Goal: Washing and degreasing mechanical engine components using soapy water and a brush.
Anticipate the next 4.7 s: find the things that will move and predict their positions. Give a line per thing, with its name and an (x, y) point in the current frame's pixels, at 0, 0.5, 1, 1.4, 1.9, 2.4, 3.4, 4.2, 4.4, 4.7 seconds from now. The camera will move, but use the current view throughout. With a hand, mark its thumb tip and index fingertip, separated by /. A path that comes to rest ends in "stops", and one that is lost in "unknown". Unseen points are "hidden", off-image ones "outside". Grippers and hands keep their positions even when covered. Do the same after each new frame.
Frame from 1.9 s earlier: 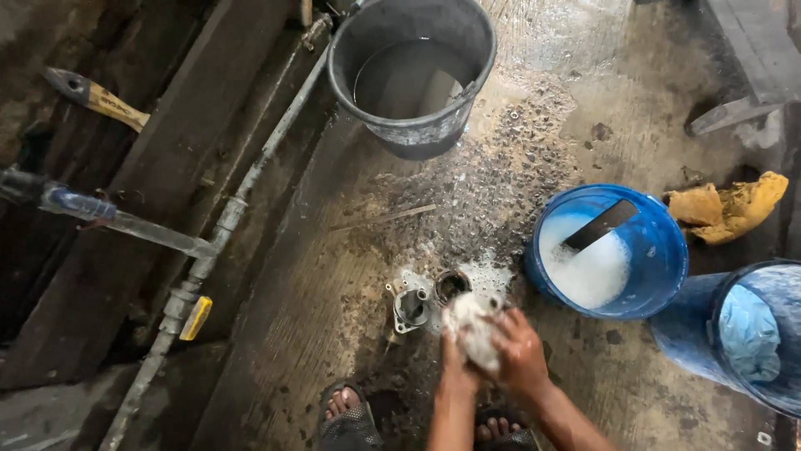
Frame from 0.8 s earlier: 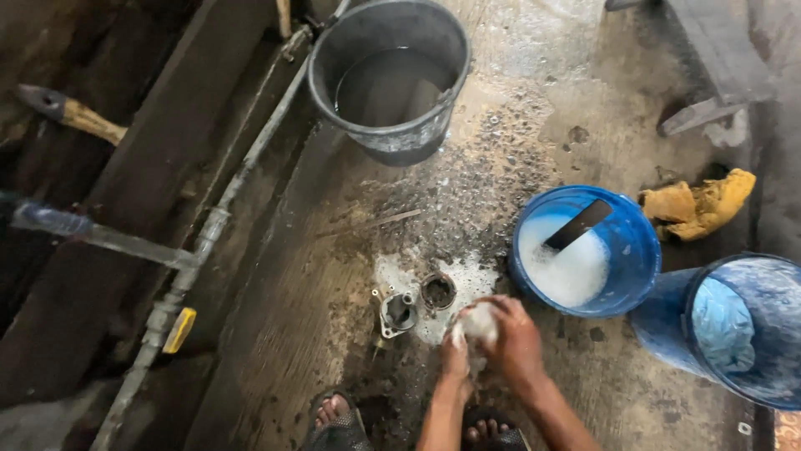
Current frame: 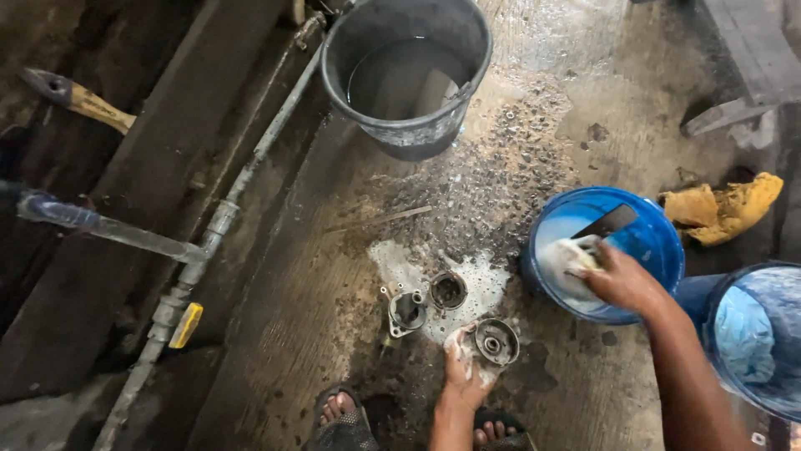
round metal engine cover: (496, 342) (482, 330) (474, 338) (475, 335) (485, 341) (496, 353) (498, 356) (491, 356) (492, 355) (495, 345)
soapy square sponge: (576, 257) (473, 330) (479, 324) (531, 319) (558, 289) (581, 265) stops
dark-handled scrub brush: (603, 225) (603, 225) (603, 225) (603, 225) (586, 240) (641, 296) (530, 364) (525, 362) (515, 339) (519, 333)
left hand: (467, 326)/(492, 317) (468, 306)/(487, 302) (466, 315)/(477, 313) (444, 322)/(466, 313) (466, 337)/(480, 332) (494, 371)/(473, 343) (488, 374)/(470, 347) (491, 366)/(488, 352) (497, 363)/(482, 369) (494, 357)/(493, 346)
right hand: (575, 276)/(573, 257) (499, 349)/(487, 323) (491, 335)/(483, 317) (540, 336)/(532, 302) (583, 247)/(587, 244) (661, 367)/(678, 331) (525, 395)/(525, 386) (525, 385)/(529, 378) (520, 373)/(525, 364) (521, 372)/(525, 372)

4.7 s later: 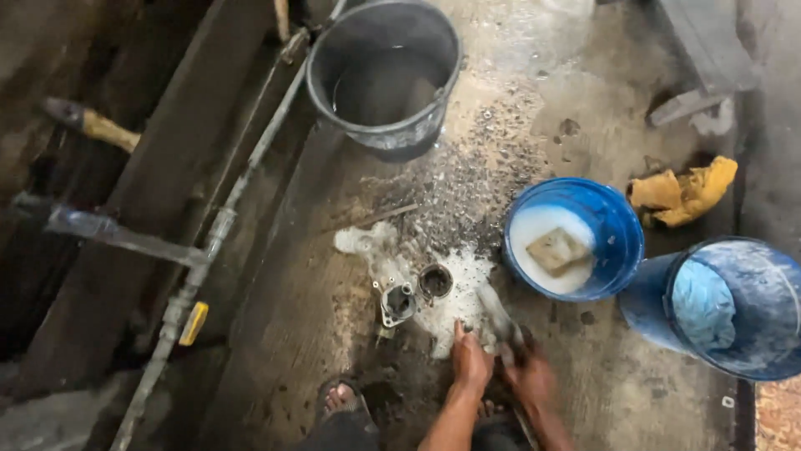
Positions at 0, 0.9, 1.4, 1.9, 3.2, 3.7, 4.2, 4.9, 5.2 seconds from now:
round metal engine cover: (483, 335) (484, 336) (496, 334) (487, 331) (489, 334) (494, 337) (503, 338) (492, 339) (493, 340)
dark-handled scrub brush: (502, 321) (523, 366) (539, 384) (508, 333) (514, 365) (531, 375) (549, 386) (510, 324) (506, 323)
left hand: (482, 346)/(481, 336) (479, 358)/(473, 343) (474, 334)/(472, 311) (485, 343)/(476, 325) (476, 347)/(475, 332) (484, 349)/(473, 328) (491, 359)/(484, 321) (480, 346)/(475, 322) (478, 349)/(484, 341)
right hand: (507, 357)/(512, 358) (535, 396)/(533, 397) (539, 415)/(543, 414) (505, 363)/(507, 368) (517, 393)/(528, 372) unknown

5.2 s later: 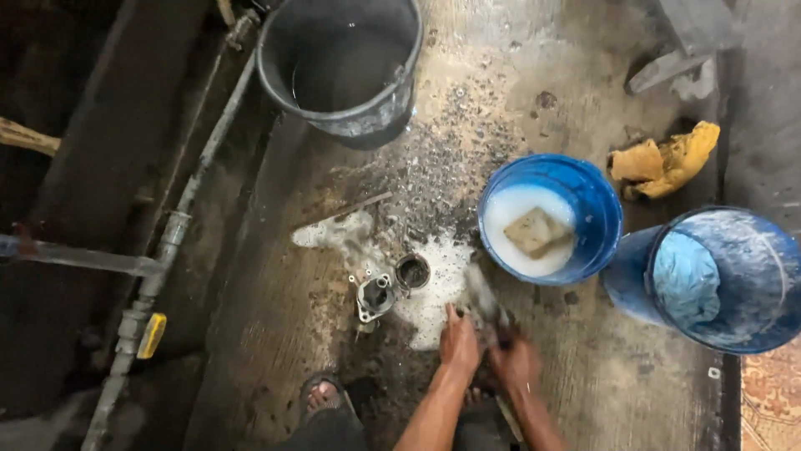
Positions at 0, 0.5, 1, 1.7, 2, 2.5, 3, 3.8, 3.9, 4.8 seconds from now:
round metal engine cover: (478, 326) (477, 323) (486, 324) (479, 328) (480, 331) (478, 328) (473, 326) (487, 322) (491, 326) (427, 332)
dark-handled scrub brush: (491, 308) (504, 347) (547, 371) (520, 358) (492, 312) (510, 359) (494, 318) (578, 342) (574, 270) (551, 258)
left hand: (463, 336)/(470, 327) (478, 339)/(471, 316) (468, 340)/(470, 330) (454, 323)/(448, 303) (471, 333)/(465, 328) (473, 340)/(456, 310) (469, 333)/(459, 311) (486, 349)/(464, 298) (496, 353)/(480, 301) (410, 300)/(435, 304)
right hand: (491, 342)/(497, 339) (506, 383)/(516, 370) (543, 405)/(550, 411) (524, 395)/(531, 384) (492, 339)/(502, 335) (514, 392)/(520, 397) (496, 347)/(497, 327) (583, 399)/(594, 367) (583, 320)/(596, 282) (587, 287)/(586, 236)

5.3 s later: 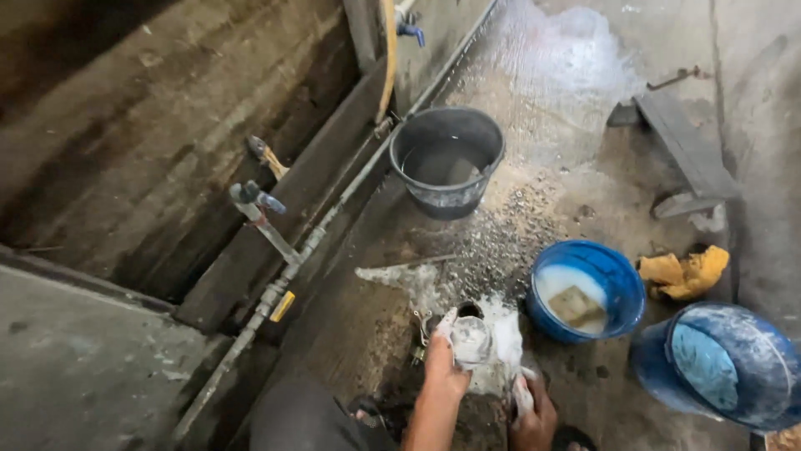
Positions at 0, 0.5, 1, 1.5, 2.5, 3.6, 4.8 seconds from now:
round metal engine cover: (468, 340) (482, 349) (480, 346) (477, 343) (494, 351) (489, 347) (498, 351)
dark-handled scrub brush: (513, 360) (510, 370) (525, 382) (513, 381) (511, 384) (532, 389) (520, 386)
left hand: (458, 306)/(464, 323) (471, 336)/(481, 334) (464, 346)/(468, 339) (469, 319)/(462, 328) (488, 345)/(487, 335) (478, 338)/(485, 330) (498, 325)/(502, 330)
right hand: (520, 383)/(514, 375) (517, 369)/(505, 379) (540, 394)/(539, 389) (528, 393)/(531, 391) (525, 381)/(515, 390) (557, 379)/(540, 392) (522, 389)/(518, 397)

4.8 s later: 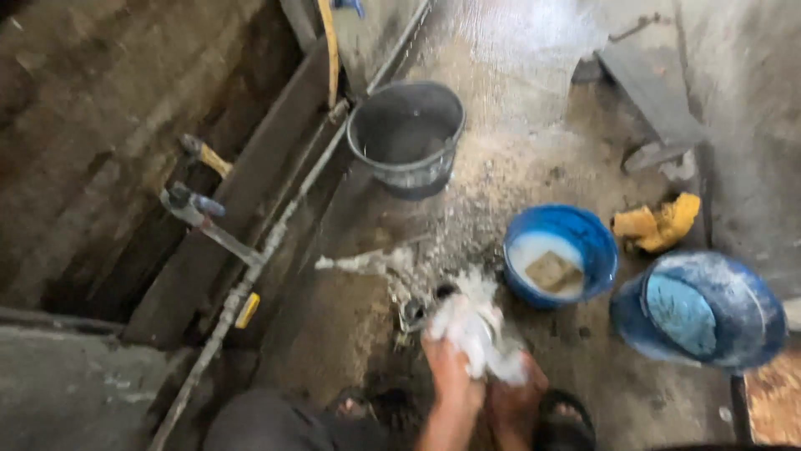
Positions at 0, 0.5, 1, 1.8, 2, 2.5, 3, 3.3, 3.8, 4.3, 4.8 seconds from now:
round metal engine cover: (468, 330) (463, 329) (431, 319) (469, 334) (459, 329) (454, 328) (454, 329) (454, 342) (432, 334) (430, 334) (440, 330)
dark-handled scrub brush: (502, 361) (500, 355) (494, 358) (523, 346) (505, 357) (496, 359) (499, 358) (498, 361) (544, 266) (543, 264) (483, 352)
left hand: (466, 303)/(471, 307) (465, 311)/(467, 317) (401, 293)/(418, 294) (485, 321)/(467, 313) (452, 310)/(451, 309) (455, 308)/(448, 315) (456, 304)/(457, 314) (444, 304)/(444, 326) (416, 304)/(420, 319) (398, 317)/(409, 310) (417, 304)/(436, 312)
right hand: (504, 363)/(501, 372) (507, 360)/(498, 351) (503, 357)/(494, 377) (505, 361)/(507, 374) (500, 369)/(496, 378) (499, 359)/(492, 351) (509, 362)/(507, 349) (504, 360)/(501, 357) (556, 295)/(561, 283) (544, 273)/(549, 282) (501, 395)/(504, 365)

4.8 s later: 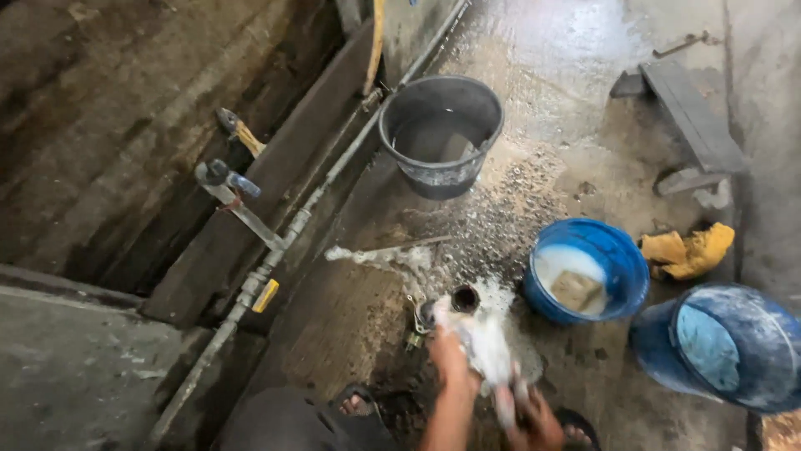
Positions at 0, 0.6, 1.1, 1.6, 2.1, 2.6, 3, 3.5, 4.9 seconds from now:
round metal engine cover: (466, 336) (483, 339) (483, 336) (485, 342) (477, 336) (494, 342) (506, 356) (513, 351) (521, 339)
dark-handled scrub brush: (499, 361) (517, 350) (515, 348) (517, 361) (522, 369) (532, 355) (562, 330) (571, 357) (555, 355)
left hand: (445, 305)/(463, 316) (458, 310)/(459, 322) (484, 338)/(466, 318) (478, 321)/(472, 320) (449, 309)/(452, 313) (472, 315)/(466, 314) (492, 331)/(486, 315) (497, 322)/(483, 305) (511, 315)/(497, 296)
right hand: (515, 407)/(520, 376) (519, 384)/(521, 368) (522, 396)/(520, 383) (525, 405)/(526, 385) (533, 409)/(534, 394) (535, 396)/(535, 390) (536, 365)/(526, 351) (569, 381)/(549, 364) (563, 380)/(559, 368)

